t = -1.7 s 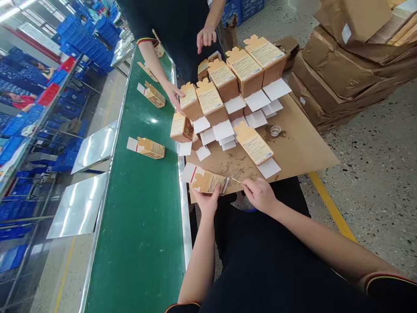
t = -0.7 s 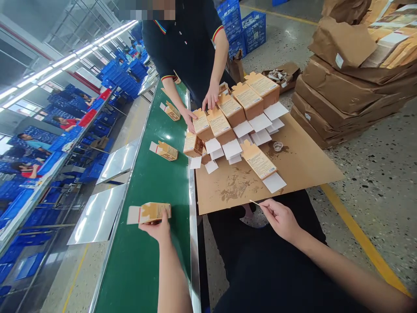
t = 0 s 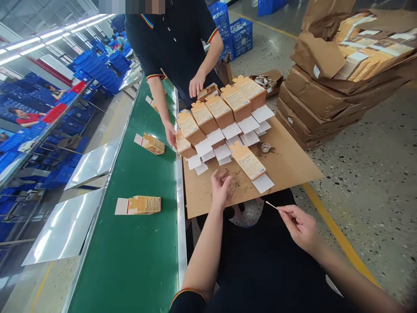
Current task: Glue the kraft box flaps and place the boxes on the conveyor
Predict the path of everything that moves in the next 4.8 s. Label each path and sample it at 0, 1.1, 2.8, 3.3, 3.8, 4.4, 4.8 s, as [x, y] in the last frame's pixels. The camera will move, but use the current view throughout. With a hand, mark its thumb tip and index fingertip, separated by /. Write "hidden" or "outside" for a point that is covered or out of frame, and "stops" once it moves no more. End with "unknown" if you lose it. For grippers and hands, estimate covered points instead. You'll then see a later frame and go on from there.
thin glue stick: [272, 205] [269, 147] [264, 188] [279, 183] [276, 183] [280, 182] [278, 151]
printed kraft box: [248, 163] [210, 180] [152, 204] [150, 157] stops
printed kraft box: hidden hidden hidden [178, 130] [178, 130] [176, 128] [177, 173]
left hand: [228, 174]/[219, 170] [218, 184]/[203, 177] [175, 198]/[153, 201] [164, 196]/[147, 202] [196, 163]/[187, 162] [181, 128]/[178, 133] [178, 182]/[179, 170]
right hand: [280, 211]/[274, 212] [266, 143]/[274, 150] [270, 192]/[268, 194] [284, 187]/[283, 188] [282, 188]/[280, 189] [286, 187]/[284, 189] [280, 154]/[283, 160]

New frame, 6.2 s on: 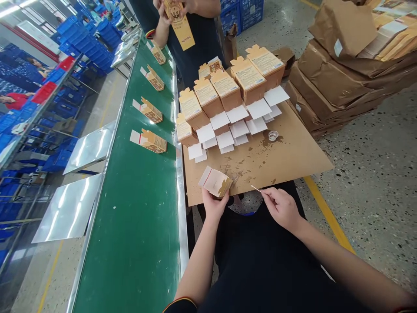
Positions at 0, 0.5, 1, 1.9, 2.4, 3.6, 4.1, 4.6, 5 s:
thin glue stick: [256, 189] [260, 190] [257, 188] [288, 181] [284, 176] [234, 187] [259, 187] [263, 185] [267, 181]
printed kraft box: [217, 183] [150, 193] [145, 191] [154, 140] stops
printed kraft box: hidden hidden hidden [180, 118] hidden [215, 170] [187, 181] [152, 193] [147, 196]
left hand: [229, 189]/[212, 179] [173, 190]/[152, 191] [168, 188]/[145, 188] [141, 182]/[129, 184] unknown
right hand: [263, 194]/[260, 198] [267, 195]/[264, 198] [263, 192]/[262, 194] [291, 186]/[288, 187] [291, 182]/[287, 183] [240, 189]/[240, 197] [266, 192]/[262, 196] [269, 190]/[266, 192] [273, 187]/[270, 188]

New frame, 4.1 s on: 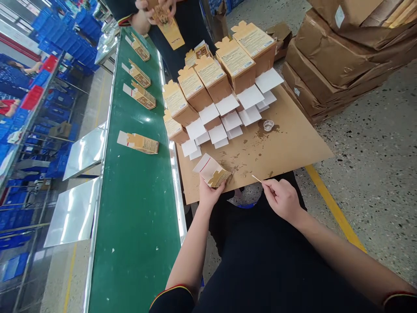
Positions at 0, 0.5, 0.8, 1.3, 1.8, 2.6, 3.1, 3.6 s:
thin glue stick: [257, 179] [261, 177] [265, 173] [271, 170] [272, 124] [231, 185] [247, 177] [255, 182]
printed kraft box: [183, 179] [144, 197] [139, 199] [116, 121] stops
printed kraft box: hidden hidden [164, 111] [164, 111] [145, 149] [205, 172] [212, 176] [189, 183]
right hand: [264, 184]/[260, 188] [267, 182]/[265, 184] [271, 178]/[269, 180] [276, 175]/[274, 176] [269, 120]/[275, 130] [238, 188]/[239, 195] [253, 180]/[251, 185] [263, 187]/[258, 189]

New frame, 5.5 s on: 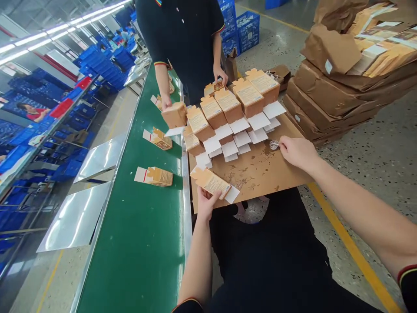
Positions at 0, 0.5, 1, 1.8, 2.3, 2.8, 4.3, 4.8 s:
thin glue stick: [278, 144] [237, 201] [249, 196] [264, 197] [280, 189] hidden [233, 198] [257, 193]
printed kraft box: [212, 183] [215, 182] [221, 188] [156, 206] [157, 165] stops
printed kraft box: hidden [184, 127] [184, 127] [184, 127] [184, 127] [179, 125] [209, 185] [215, 187]
left hand: [220, 190]/[208, 180] [224, 192]/[210, 182] [231, 198]/[214, 188] [175, 201]/[155, 206] [136, 196]/[123, 196] [179, 127]/[180, 128] [222, 192]/[208, 182] [228, 196]/[210, 186]
right hand: [279, 144]/[279, 148] [243, 203]/[245, 211] [257, 200]/[254, 205] [270, 203]/[267, 205] [285, 195]/[282, 196] unknown

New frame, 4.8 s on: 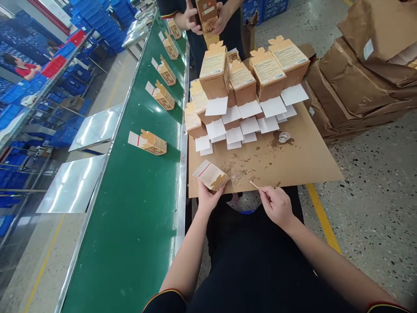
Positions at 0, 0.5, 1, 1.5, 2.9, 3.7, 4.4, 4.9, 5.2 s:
thin glue stick: [255, 185] [263, 183] [276, 179] [288, 179] [233, 184] [255, 189] [281, 181] [295, 180] [299, 157]
printed kraft box: [213, 177] [165, 187] [141, 122] stops
printed kraft box: [194, 121] [194, 121] [194, 121] [193, 118] [208, 168] [214, 175] [137, 178] stops
printed kraft box: hidden hidden hidden hidden [199, 129] [199, 129] [199, 129] [197, 127] [183, 151]
left hand: [225, 185]/[207, 172] [182, 184]/[160, 182] [136, 193]/[109, 198] [197, 117]/[194, 118] [219, 175]/[205, 166] [222, 179]/[203, 173] [150, 189]/[129, 195] [201, 129]/[197, 129] [187, 155]/[187, 151]
right hand: [261, 191]/[257, 194] [269, 189]/[265, 192] [281, 184]/[278, 185] [292, 184]/[288, 186] [240, 186]/[239, 194] [263, 195]/[258, 198] [285, 186]/[281, 188] [302, 188]/[297, 189] [303, 160]/[303, 167]

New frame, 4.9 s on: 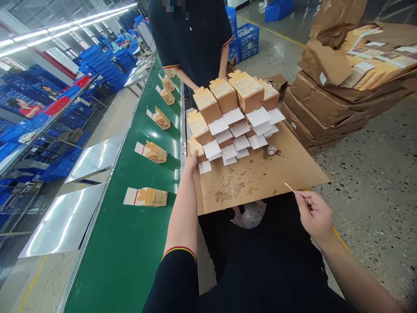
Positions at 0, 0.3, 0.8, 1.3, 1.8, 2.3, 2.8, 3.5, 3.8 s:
thin glue stick: [290, 188] [289, 166] [277, 149] [232, 199] [247, 193] [251, 198] [264, 190] [286, 187] [296, 186]
printed kraft box: [195, 149] [184, 172] [207, 180] [209, 181] [215, 189] [218, 186] [194, 190] [148, 199] [148, 199]
left hand: [199, 150]/[194, 150] [188, 175]/[187, 171] [217, 190]/[207, 180] [217, 190]/[207, 182] [226, 197]/[210, 188] [229, 194]/[213, 186] unknown
right hand: [297, 194]/[293, 196] [293, 168]/[294, 175] [275, 148]/[281, 155] [237, 200]/[237, 208] [255, 198]/[253, 204] [257, 202]/[256, 207] [270, 194]/[269, 196] [292, 193]/[288, 194] [302, 191]/[298, 193]

